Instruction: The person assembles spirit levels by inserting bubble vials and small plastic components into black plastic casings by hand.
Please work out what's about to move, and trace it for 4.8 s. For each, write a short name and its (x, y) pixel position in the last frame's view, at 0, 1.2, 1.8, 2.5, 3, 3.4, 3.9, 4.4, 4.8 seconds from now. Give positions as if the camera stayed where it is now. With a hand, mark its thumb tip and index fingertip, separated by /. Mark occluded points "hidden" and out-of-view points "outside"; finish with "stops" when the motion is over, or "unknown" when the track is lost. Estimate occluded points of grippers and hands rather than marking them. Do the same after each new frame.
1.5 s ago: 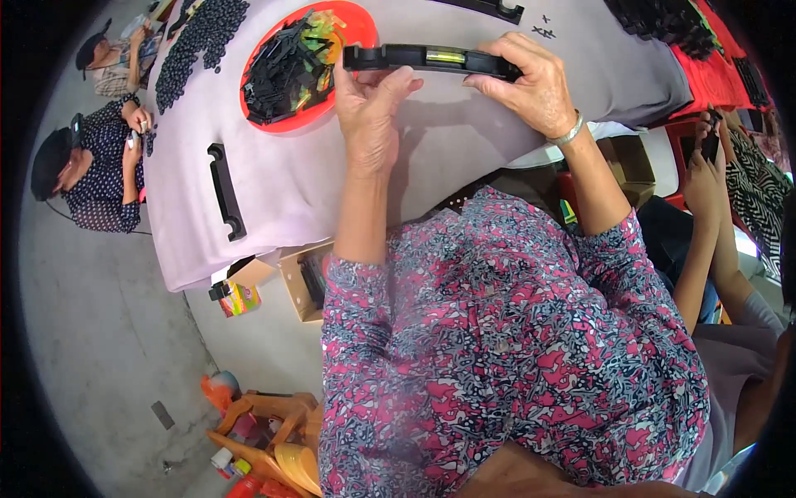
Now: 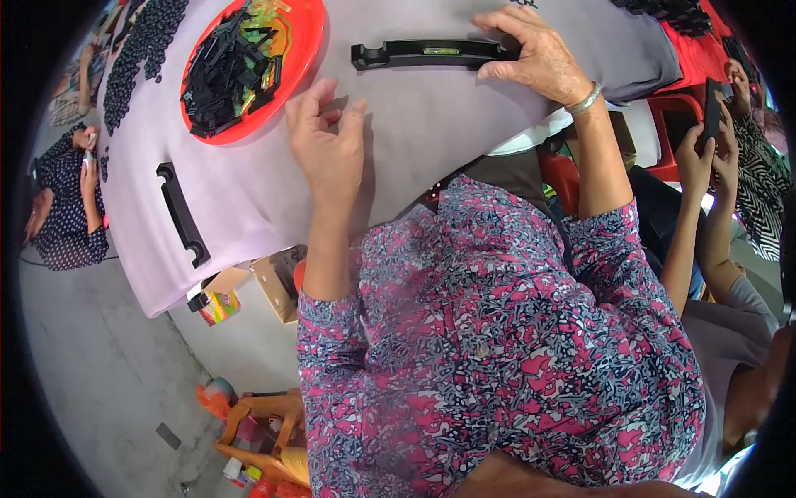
black spirit level casing: (435, 51) (446, 71) (449, 76) (452, 80) (452, 73) (465, 68) (444, 72) stops
small black plastic strip: hidden hidden hidden hidden hidden hidden (331, 42) (373, 44) (414, 48)
left hand: (360, 104)/(334, 82) (400, 94)/(386, 65) (401, 99)/(388, 77) (413, 106)/(399, 74) (420, 104)/(410, 73) (426, 103)/(409, 70) (337, 59)/(350, 57) (351, 55)/(366, 75) (401, 58)/(400, 75)
right hand: (485, 73)/(483, 29) (487, 92)/(487, 49) (486, 84)/(485, 51) (317, 55)/(304, 55) (300, 66)/(294, 66) (309, 63)/(308, 57) (361, 29)/(348, 31) (368, 66)/(353, 19) (425, 41)/(422, 38)

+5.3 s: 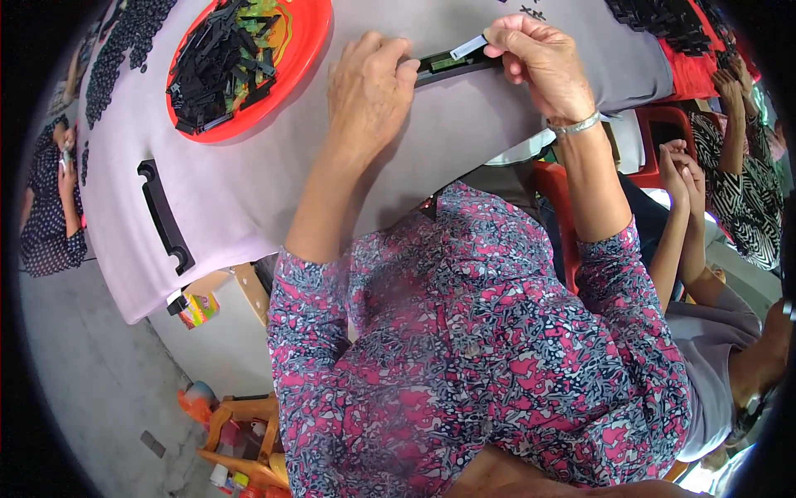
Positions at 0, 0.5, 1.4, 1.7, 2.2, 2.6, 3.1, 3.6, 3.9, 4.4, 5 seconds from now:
black spirit level casing: (453, 63) (461, 75) (462, 85) (458, 87) (457, 88) (457, 80) (465, 78) (462, 72) (462, 78) (453, 90) (443, 93)
small black plastic strip: (469, 47) (465, 68) (464, 79) (459, 80) (455, 80) (456, 75) (465, 73) (457, 72) (460, 74) (456, 78) (448, 78)
left hand: (413, 61)/(407, 52) (434, 82)/(432, 68) (442, 90)/(440, 75) (439, 90)/(440, 74) (436, 89)/(437, 73) (444, 80)/(441, 67) (451, 83)/(439, 80) (441, 81)/(429, 82) (441, 86)/(429, 86) (433, 98)/(431, 84) (429, 95)/(427, 86)
right hand: (497, 32)/(488, 34) (480, 58)/(482, 65) (482, 64)/(481, 66) (477, 63)/(480, 64) (473, 70)/(479, 67) (472, 72)/(474, 67) (477, 81)/(471, 71) (469, 96)/(463, 72) (471, 106)/(459, 79) (471, 104)/(457, 77) (466, 105)/(453, 76)

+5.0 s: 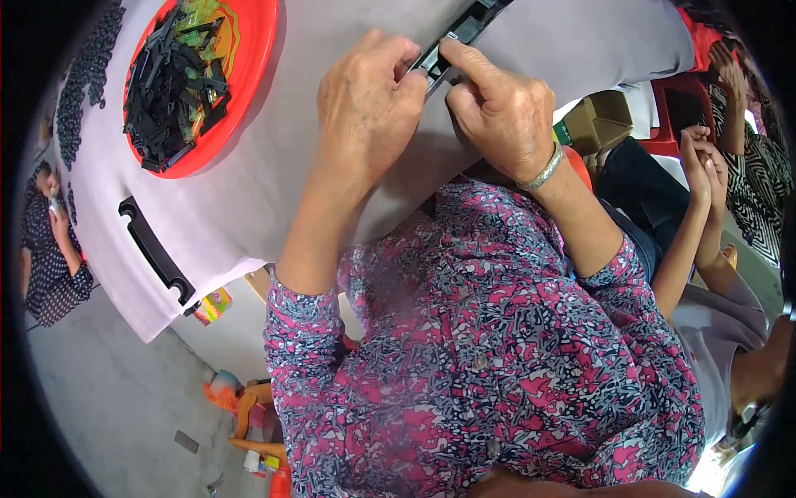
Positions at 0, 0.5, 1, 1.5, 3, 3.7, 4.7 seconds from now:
black spirit level casing: (434, 67) (448, 48) (452, 46) (458, 46) (452, 55) (444, 68) (438, 71)
small black plastic strip: (438, 52) (449, 43) (453, 37) (457, 36) (446, 37) (441, 40) (437, 41)
left hand: (416, 75)/(413, 64) (431, 51)/(424, 40) (436, 54)/(424, 48) (438, 55)/(430, 47) (436, 51)/(417, 54) (434, 58)/(421, 54) (430, 57)/(423, 54)
right hand: (463, 83)/(443, 50) (471, 89)/(449, 51) (485, 22)/(479, 0) (476, 25)/(473, 19) (457, 34)/(469, 31) (452, 39)/(458, 35) (447, 38)/(453, 35)

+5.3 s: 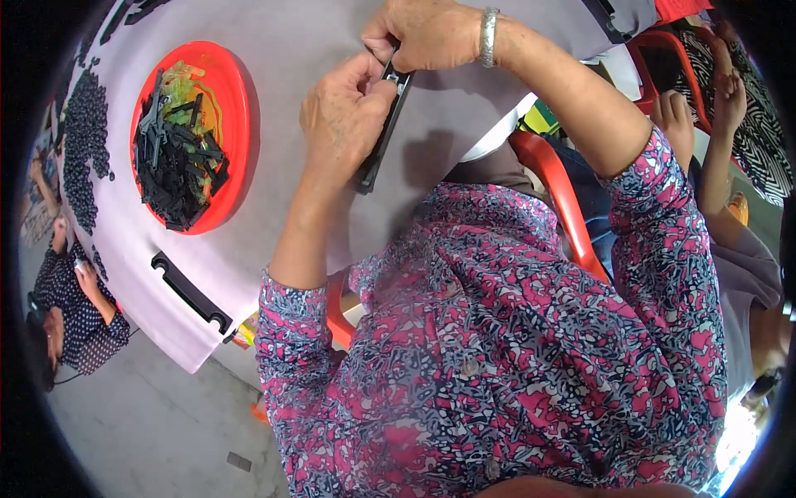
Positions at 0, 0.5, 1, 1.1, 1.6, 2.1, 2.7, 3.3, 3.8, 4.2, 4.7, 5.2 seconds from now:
black spirit level casing: (397, 100) (387, 96) (393, 90) (394, 89) (399, 93) (401, 90) (380, 108) (379, 113) (379, 113) (379, 115) (387, 123) (368, 104)
small black plastic strip: (388, 70) (380, 70) (385, 62) (384, 63) (387, 71) (389, 67) (367, 96) (365, 98) (364, 99) (366, 100) (373, 106) hidden
left hand: (383, 87)/(376, 88) (378, 88)/(374, 86) (378, 78)/(373, 78) (378, 80)/(372, 81) (382, 87)/(374, 90) (383, 87)/(373, 88) (362, 112)/(364, 93) (361, 107)/(363, 83) (364, 110)/(368, 92) (361, 110)/(365, 90) (371, 114)/(369, 93) (347, 111)/(348, 91)
right hand: (397, 56)/(402, 57) (391, 61)/(397, 55) (393, 61)/(399, 55) (392, 63)/(395, 56) (393, 66)/(404, 59) (395, 67)/(402, 57) (375, 86)/(377, 75) (377, 87)/(390, 76) (376, 92)/(392, 77) (375, 93)/(389, 79) (375, 96)/(393, 84) (362, 82)/(348, 62)

